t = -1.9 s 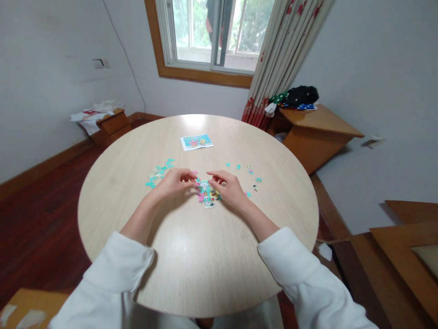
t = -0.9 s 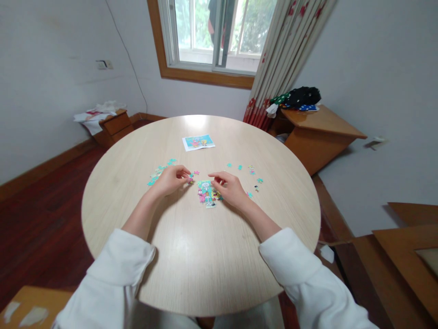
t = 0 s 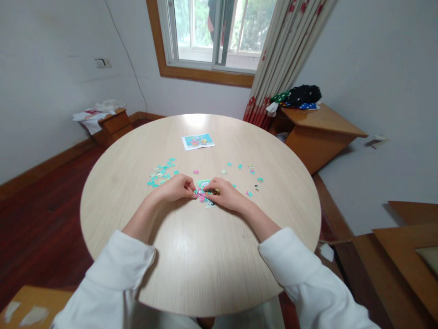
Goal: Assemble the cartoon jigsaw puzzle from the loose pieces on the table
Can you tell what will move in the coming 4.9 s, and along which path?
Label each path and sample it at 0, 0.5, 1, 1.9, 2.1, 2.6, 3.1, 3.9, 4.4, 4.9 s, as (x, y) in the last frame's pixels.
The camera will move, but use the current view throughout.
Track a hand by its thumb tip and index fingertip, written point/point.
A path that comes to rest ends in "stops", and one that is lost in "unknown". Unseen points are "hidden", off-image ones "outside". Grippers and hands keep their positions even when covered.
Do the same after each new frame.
yellowish multicolored puzzle piece: hidden hidden hidden (189, 181) (189, 181) (189, 181) (189, 181) (192, 181) (193, 183) (197, 189)
left hand: (199, 198)/(192, 195) (196, 196)/(191, 194) (192, 195)/(192, 196) (184, 172)/(183, 176) (183, 174)/(185, 176) (187, 182)/(189, 182) (188, 183)/(189, 183) (191, 184)/(193, 182) (195, 184)/(194, 184) (198, 191)/(196, 193)
right hand: (205, 195)/(201, 193) (205, 195)/(198, 191) (204, 195)/(196, 192) (217, 179)/(210, 177) (226, 174)/(219, 172) (256, 174)/(252, 173) (257, 173)/(252, 172) (253, 171)/(249, 170) (249, 171)/(246, 170) (236, 174)/(232, 173)

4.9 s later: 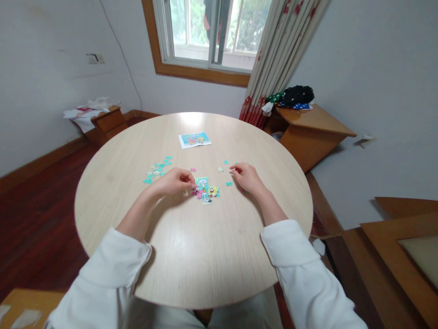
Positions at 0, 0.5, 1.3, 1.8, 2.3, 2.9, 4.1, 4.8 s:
yellowish multicolored puzzle piece: (195, 186) (197, 191) (197, 190) (195, 201) stops
left hand: (196, 188)/(194, 190) (197, 192)/(196, 194) (199, 192)/(193, 190) (193, 200)/(190, 197) (192, 198)/(190, 196) (196, 196)/(190, 194) (196, 178)/(190, 183) (194, 178)/(190, 183)
right hand: (233, 171)/(229, 171) (218, 176)/(213, 177) (195, 193)/(197, 191) (200, 190)/(197, 191) (201, 190)/(197, 191) (202, 189)/(198, 190) (194, 207)/(196, 202) (208, 182)/(211, 185)

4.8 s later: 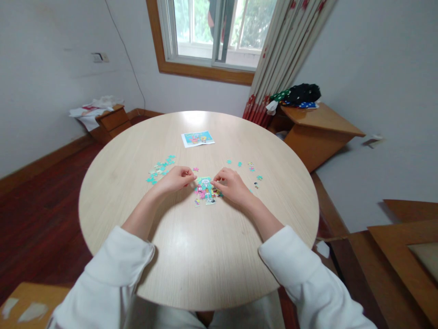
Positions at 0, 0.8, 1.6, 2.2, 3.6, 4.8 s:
pink and turquoise puzzle piece: (248, 191) (248, 191) (249, 191) (218, 180) (200, 177) (184, 167)
left hand: (197, 178)/(192, 183) (189, 167)/(183, 173) (189, 167)/(184, 173) (193, 169)/(186, 177) (202, 174)/(197, 176) (190, 170)/(188, 164)
right hand: (211, 183)/(214, 185) (252, 167)/(247, 166) (247, 196)/(248, 191) (218, 183)/(219, 182) (207, 183)/(209, 182) (210, 182)/(211, 182)

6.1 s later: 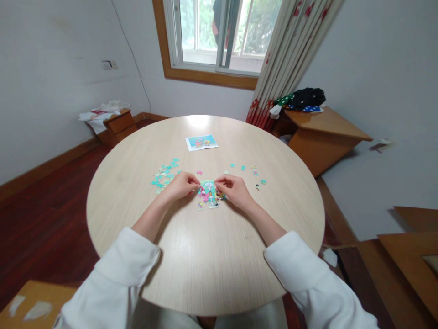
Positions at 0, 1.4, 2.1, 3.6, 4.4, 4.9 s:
teal and lilac puzzle piece: (255, 173) (255, 173) (255, 173) (255, 173) (245, 171) (212, 180)
left hand: (201, 188)/(200, 190) (201, 188)/(198, 190) (202, 187)/(196, 189) (192, 175)/(198, 174) (191, 173)/(197, 172) (211, 179)/(209, 183)
right hand: (214, 184)/(214, 186) (213, 191)/(211, 193) (219, 184)/(217, 185) (253, 173)/(255, 172) (244, 171)/(242, 169) (214, 185)/(213, 181)

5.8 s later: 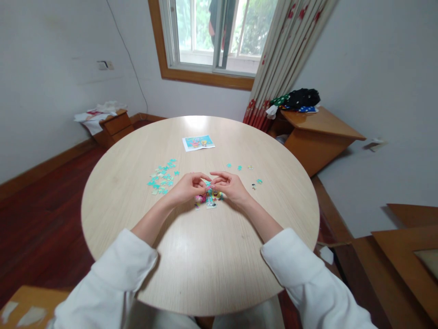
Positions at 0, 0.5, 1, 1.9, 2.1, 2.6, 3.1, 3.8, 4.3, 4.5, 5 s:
teal and lilac puzzle piece: (208, 184) (205, 181) (196, 175) (193, 185) (194, 190) (194, 196) (194, 196) (194, 196) (194, 195) (195, 194) (197, 193)
left hand: (212, 191)/(211, 184) (208, 186)/(208, 179) (198, 175)/(196, 174) (195, 187)/(194, 185) (197, 193)/(194, 192) (197, 197)/(190, 195) (197, 198)/(190, 196) (195, 197)/(190, 195) (193, 196)/(189, 194) (194, 196)/(188, 195) (195, 193)/(191, 192)
right hand: (211, 187)/(210, 175) (214, 181)/(214, 172) (213, 181)/(212, 174) (213, 182)/(211, 175) (211, 185)/(210, 178) (210, 189)/(206, 184) (209, 189)/(205, 185) (209, 189)/(205, 186) (209, 189)/(205, 185) (210, 188)/(205, 185) (213, 186)/(209, 182)

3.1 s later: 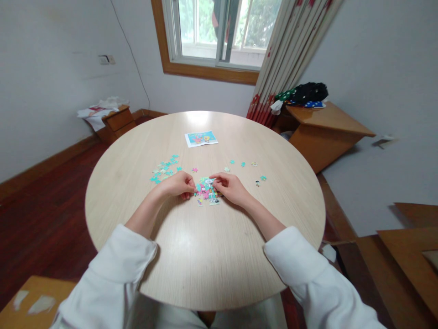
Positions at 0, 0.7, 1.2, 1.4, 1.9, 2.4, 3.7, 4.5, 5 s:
left hand: (200, 194)/(193, 192) (198, 193)/(193, 191) (196, 192)/(192, 190) (196, 192)/(191, 191) (197, 189)/(193, 188) (196, 177)/(190, 181) (181, 161)/(178, 164) stops
right hand: (212, 185)/(208, 181) (212, 186)/(208, 182) (212, 185)/(208, 181) (213, 185)/(208, 181) (216, 182)/(212, 178) (231, 169)/(229, 165) (230, 173)/(229, 171) stops

